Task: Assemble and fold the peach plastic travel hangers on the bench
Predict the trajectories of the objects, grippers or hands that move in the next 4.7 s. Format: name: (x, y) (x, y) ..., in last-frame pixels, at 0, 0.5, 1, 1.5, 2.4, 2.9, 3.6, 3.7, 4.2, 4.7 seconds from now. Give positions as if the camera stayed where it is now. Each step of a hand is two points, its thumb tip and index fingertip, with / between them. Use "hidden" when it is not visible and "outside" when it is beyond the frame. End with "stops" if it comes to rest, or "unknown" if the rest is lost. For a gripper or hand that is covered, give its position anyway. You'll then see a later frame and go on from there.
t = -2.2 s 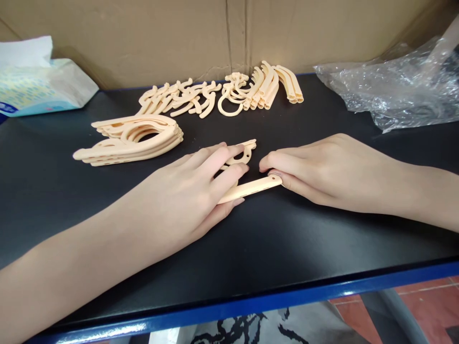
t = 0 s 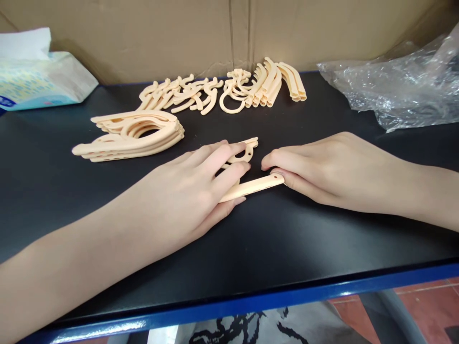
peach hanger arm extension piece: hidden hidden hidden hidden hidden hidden hidden hidden (296, 188) (309, 193)
left hand: (238, 190)/(246, 167) (236, 190)/(246, 166) (237, 192)/(247, 167) (236, 191)/(246, 166) (237, 191)/(246, 167) (234, 193)/(245, 170) (235, 193)/(246, 169) (237, 193)/(244, 169) (250, 208)/(245, 169) (258, 227)/(263, 164)
right hand: (279, 172)/(271, 176) (277, 172)/(271, 175) (276, 172)/(270, 175) (277, 172)/(270, 175) (277, 172)/(269, 175) (277, 172)/(270, 176) (276, 166)/(283, 176) (276, 163)/(283, 174) (269, 193)/(284, 194) (279, 189)/(299, 197)

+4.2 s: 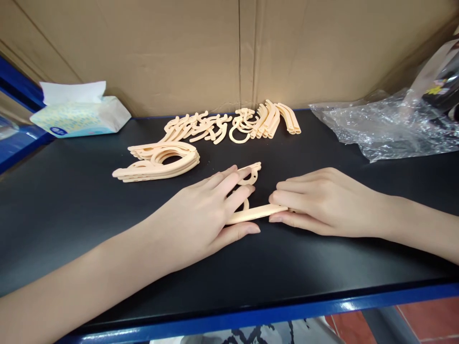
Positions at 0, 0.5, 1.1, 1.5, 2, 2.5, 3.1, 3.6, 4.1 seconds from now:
peach hanger arm extension piece: (296, 209) (307, 214) (306, 211) (306, 216) (307, 209) stops
left hand: (257, 226)/(252, 191) (265, 242)/(267, 188) (265, 243)/(262, 191) (267, 243)/(260, 182) (260, 237)/(267, 190) (263, 234)/(257, 196) (255, 218)/(260, 195) (261, 227)/(263, 193) (257, 229)/(260, 191)
right hand: (273, 213)/(286, 214) (281, 209)/(299, 217) (275, 219)/(298, 213) (276, 222)/(298, 216) (276, 213)/(299, 212) (274, 212)/(300, 212) (275, 212)/(301, 213) (276, 210)/(303, 214) (272, 212)/(293, 209)

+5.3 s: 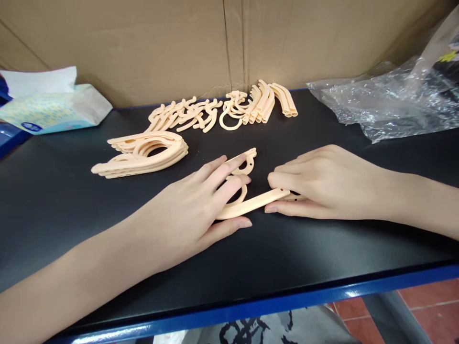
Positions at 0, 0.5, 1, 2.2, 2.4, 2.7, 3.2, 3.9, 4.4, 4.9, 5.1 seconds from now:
right hand: (268, 202)/(295, 198) (270, 197)/(282, 195) (269, 197)/(281, 194) (270, 195)/(267, 185) (270, 196)/(270, 186) (271, 196)/(278, 192) (270, 196)/(280, 194) stops

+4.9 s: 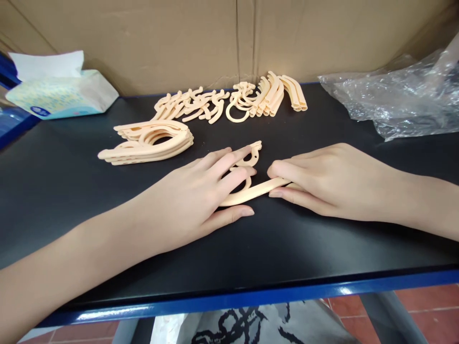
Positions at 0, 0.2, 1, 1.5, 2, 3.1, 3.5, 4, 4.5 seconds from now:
peach hanger arm extension piece: (299, 190) (299, 190) (298, 189) (297, 189) hidden (327, 190) (314, 191) (322, 193) (329, 189)
left hand: (252, 210)/(253, 177) (252, 209)/(254, 175) (250, 210)/(254, 174) (252, 208)/(254, 173) (252, 208)/(253, 176) (249, 199)/(259, 172) (253, 209)/(247, 180) (251, 215)/(254, 173) (255, 215)/(255, 172)
right hand: (274, 187)/(286, 190) (273, 186)/(283, 189) (276, 185)/(283, 190) (276, 185)/(282, 189) (274, 186)/(280, 188) (274, 169)/(277, 169) (272, 185)/(279, 188) (292, 186)/(294, 195) (281, 185)/(296, 186)

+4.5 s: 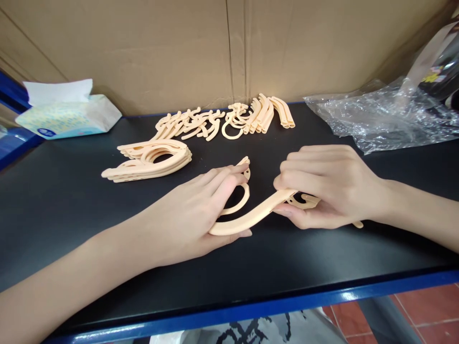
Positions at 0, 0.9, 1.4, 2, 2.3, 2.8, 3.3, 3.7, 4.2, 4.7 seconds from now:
right hand: (272, 199)/(287, 199) (266, 211)/(278, 211) (266, 210)/(277, 210) (265, 210)/(278, 211) (265, 211)/(276, 211) (266, 210)/(277, 210) (266, 210)/(276, 211) (266, 210)/(274, 209) (266, 211)/(271, 207) (266, 210)/(274, 209)

